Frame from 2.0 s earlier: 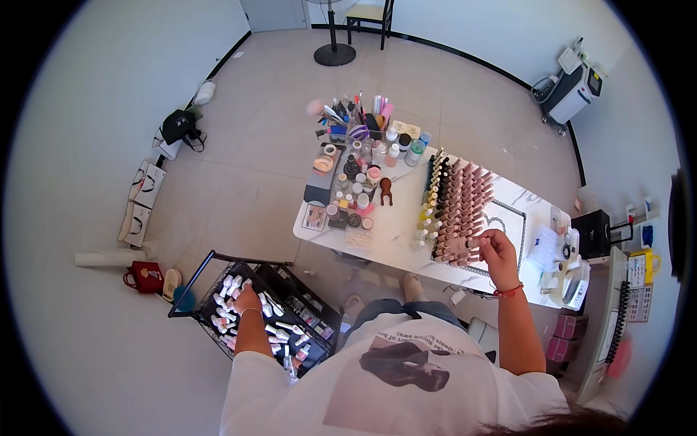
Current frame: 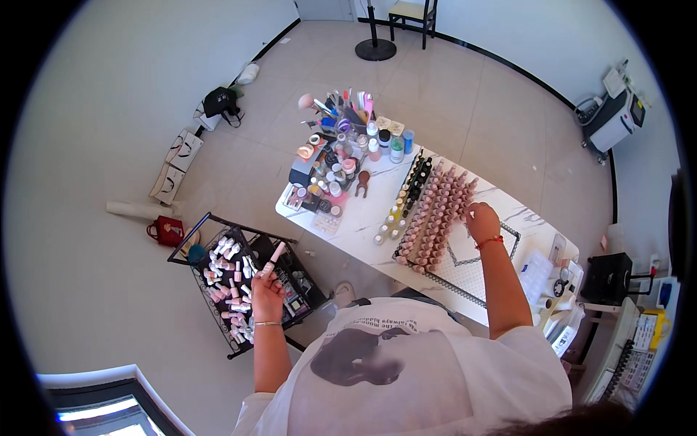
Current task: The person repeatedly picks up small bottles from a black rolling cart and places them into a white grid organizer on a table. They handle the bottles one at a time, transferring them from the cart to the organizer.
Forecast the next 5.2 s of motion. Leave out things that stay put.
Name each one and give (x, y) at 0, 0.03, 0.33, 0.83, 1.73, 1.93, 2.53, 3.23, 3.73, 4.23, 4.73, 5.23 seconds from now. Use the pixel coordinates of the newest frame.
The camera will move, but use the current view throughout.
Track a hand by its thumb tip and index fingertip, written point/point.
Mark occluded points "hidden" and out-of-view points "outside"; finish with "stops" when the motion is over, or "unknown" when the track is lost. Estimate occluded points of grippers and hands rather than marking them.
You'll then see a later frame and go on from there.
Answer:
pale pink nail polish bottle with pink cap: (272, 261) (276, 261) (325, 267) (429, 221) (467, 216) (468, 216) (464, 209) hidden hidden hidden hidden hidden
left hand: (262, 273)/(267, 271) (264, 273)/(268, 271) (316, 283)/(304, 265) (332, 287)/(317, 250) (291, 292)/(275, 268) (286, 293)/(271, 271) (255, 294)/(253, 287) (226, 264)/(225, 261) (227, 266)/(227, 267) (232, 266)/(231, 261) (231, 265)/(224, 261) (229, 268)/(226, 269)
right hand: (467, 213)/(470, 213) (466, 212)/(470, 213) (397, 243)/(394, 241) (446, 221)/(445, 216) (464, 223)/(470, 219) (464, 222)/(470, 218) (460, 212)/(466, 211) (386, 259)/(391, 258) (396, 266)/(400, 264) (412, 275)/(416, 274) (423, 270)/(428, 269) (437, 281)/(440, 282)

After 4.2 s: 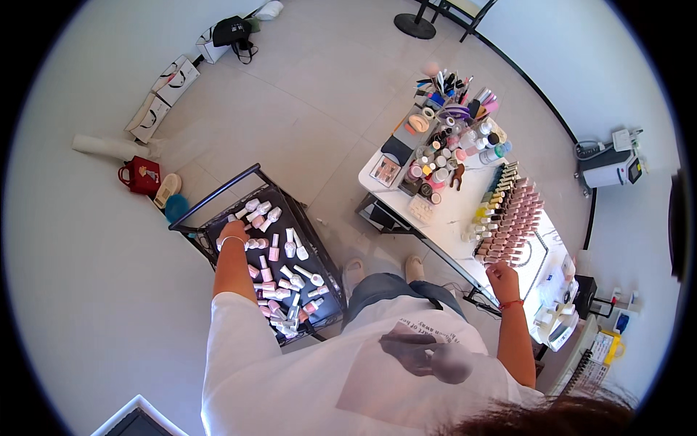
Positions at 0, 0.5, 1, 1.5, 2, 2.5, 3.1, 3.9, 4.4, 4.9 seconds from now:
beige pink nail polish bottle: hidden hidden hidden (229, 228) (223, 229) (219, 244) (506, 273) (533, 242) (523, 233) (522, 234)
left hand: (247, 236)/(244, 228) (245, 233)/(233, 227) (243, 238)/(238, 238) (241, 242)/(237, 240) (226, 236)/(223, 236) (223, 248)/(221, 247) (502, 253)/(489, 263) (441, 270)/(435, 257) (425, 288)/(419, 281) (406, 296)/(400, 291)
right hand: (489, 273)/(492, 272) (493, 269)/(495, 268) (497, 279)/(498, 279) (499, 290)/(499, 291) (504, 277)/(503, 277) (516, 249)/(514, 247) (525, 274)/(523, 264) (535, 242)/(538, 242) (524, 236)/(524, 235) (520, 236)/(522, 233)

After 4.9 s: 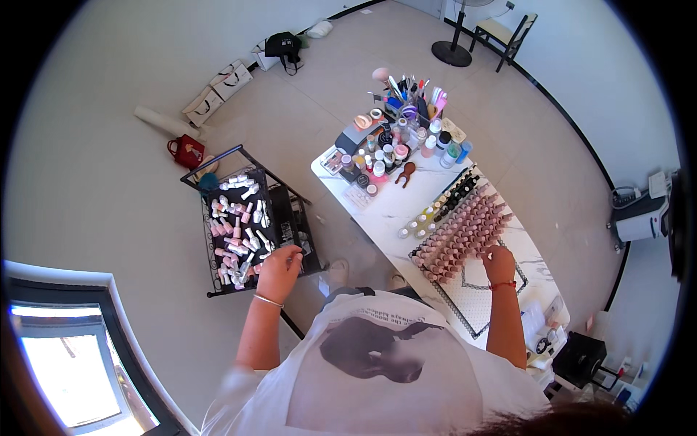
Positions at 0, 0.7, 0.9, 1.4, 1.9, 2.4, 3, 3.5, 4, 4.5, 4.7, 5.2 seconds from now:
beige pink nail polish bottle: (488, 254) (494, 248) (495, 239) hidden hidden hidden hidden hidden hidden hidden hidden hidden
pink nail polish bottle with white cap: (236, 230) (236, 230) (236, 230) (236, 230) (236, 230) (238, 228) (261, 248) (273, 241) (313, 235) (450, 250) (492, 262) (472, 270)
light pink nail polish bottle with white cap: hidden hidden hidden hidden hidden hidden (209, 265) (215, 260) (219, 256) (222, 252) (211, 238) (257, 208)
left hand: (300, 256)/(298, 251) (280, 269)/(280, 267) (272, 269)/(272, 267) (241, 257)/(239, 257) (245, 242)/(238, 236) (246, 238)/(240, 237) (275, 266)/(272, 251) (235, 256)/(233, 249) (228, 253)/(229, 252) (223, 257)/(220, 252) (217, 239)/(212, 237) (261, 206)/(260, 205)
right hand: (484, 255)/(488, 253) (488, 247)/(494, 243) (489, 239)/(495, 231) (434, 254)/(434, 248) (372, 275)/(369, 262) (372, 289)/(364, 278) (285, 252)/(280, 240) (297, 234)/(300, 236) (344, 232)/(341, 233) (471, 255)/(474, 252) (500, 266)/(504, 268) (475, 272)/(479, 268)

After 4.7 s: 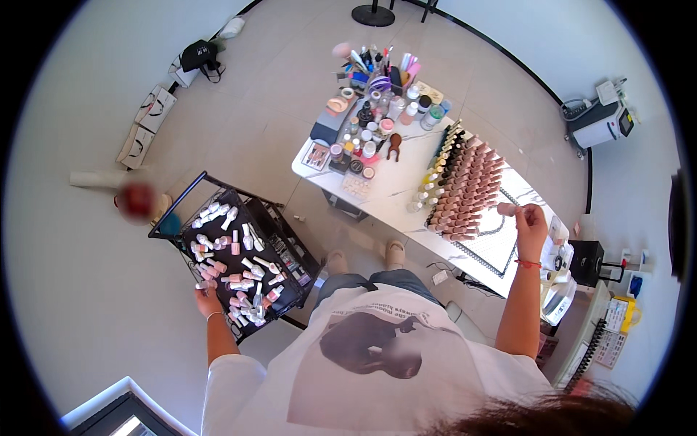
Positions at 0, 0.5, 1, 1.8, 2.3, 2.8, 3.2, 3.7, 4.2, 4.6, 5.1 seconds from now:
pink nail polish bottle with white cap: (510, 209) (482, 219) (479, 220) (476, 215) (476, 216) (485, 215) hidden hidden hidden hidden hidden
light pink nail polish bottle with white cap: (206, 284) (251, 235) (309, 239) (353, 258) (349, 258) (385, 246) (462, 255) (499, 232) (486, 223) stops
left hand: (212, 282)/(205, 283) (254, 231)/(250, 230) (311, 238)/(306, 236) (357, 259)/(350, 255) (357, 258)/(348, 254) (377, 254)/(377, 247) (434, 273)/(427, 246) (354, 242)/(354, 230) (345, 248)/(346, 240) (342, 253)/(345, 247) (332, 258)/(334, 251)
right hand: (516, 210)/(520, 211) (485, 220)/(486, 216) (473, 224)/(481, 218) (469, 215)/(476, 206) (473, 216)/(480, 207) (494, 200)/(495, 193) (447, 256)/(445, 248) (493, 226)/(498, 223) (477, 225)/(482, 221) (475, 224)/(480, 219) (480, 223)/(485, 216)

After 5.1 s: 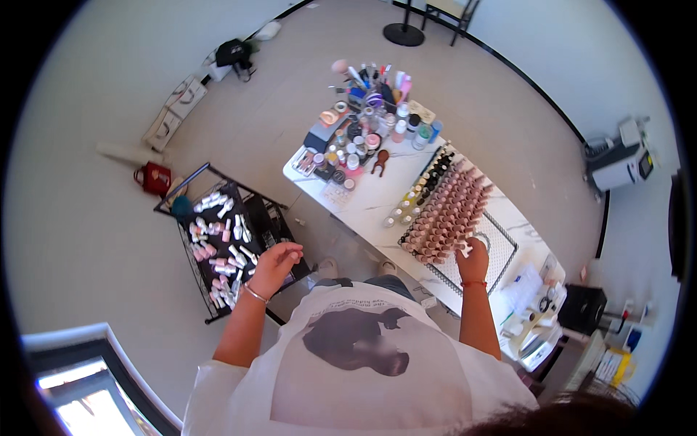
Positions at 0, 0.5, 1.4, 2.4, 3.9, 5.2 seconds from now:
peach pink nail polish bottle: hidden (220, 284) (223, 285) (219, 267) (449, 242) (455, 257)
pink nail polish bottle with white cap: (219, 262) (219, 262) (219, 262) (219, 262) (215, 250) (276, 210)
left hand: (296, 255)/(300, 249) (235, 284)/(233, 280) (234, 284)/(230, 286) (215, 270)/(216, 269) (223, 256)/(218, 255) (271, 214)/(267, 203)
right hand: (461, 249)/(468, 242) (391, 246)/(390, 240) (380, 284)/(386, 282) (344, 259)/(345, 255) (451, 246)/(460, 242) (450, 258)/(456, 255)

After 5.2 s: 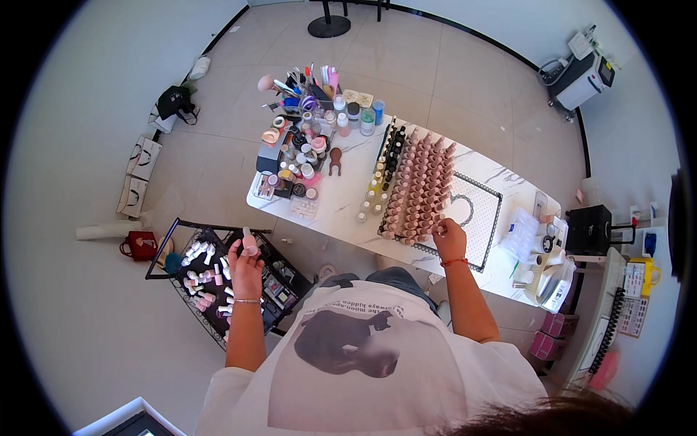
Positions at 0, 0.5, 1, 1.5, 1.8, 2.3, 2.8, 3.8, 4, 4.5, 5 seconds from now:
pink nail polish bottle with white cap: (249, 243) (256, 245) (312, 259) (419, 241) (448, 248) (436, 237) (438, 233) hidden hidden hidden hidden
rose pink nail polish bottle with white cap: (218, 276) (218, 276) (218, 276) (218, 276) (218, 276) (218, 276) (218, 276) (218, 276) (219, 275) (237, 292) (256, 277)
left hand: (246, 250)/(240, 240) (253, 254)/(245, 243) (305, 279)/(297, 236) (327, 271)/(321, 230) (283, 256)/(275, 233) (267, 265)/(260, 247) (243, 286)/(238, 272) (232, 279)/(225, 283) (233, 278)/(226, 282) (263, 300)/(258, 288) (232, 281)/(220, 270)
right hand: (435, 231)/(440, 226) (434, 232)/(441, 225) (414, 231)/(409, 226) (428, 243)/(430, 234) (451, 244)/(457, 241) (436, 238)/(438, 231) (440, 237)/(444, 228) (384, 251)/(387, 248) (388, 255)/(389, 252) (285, 277)/(283, 269) (294, 265)/(295, 261)

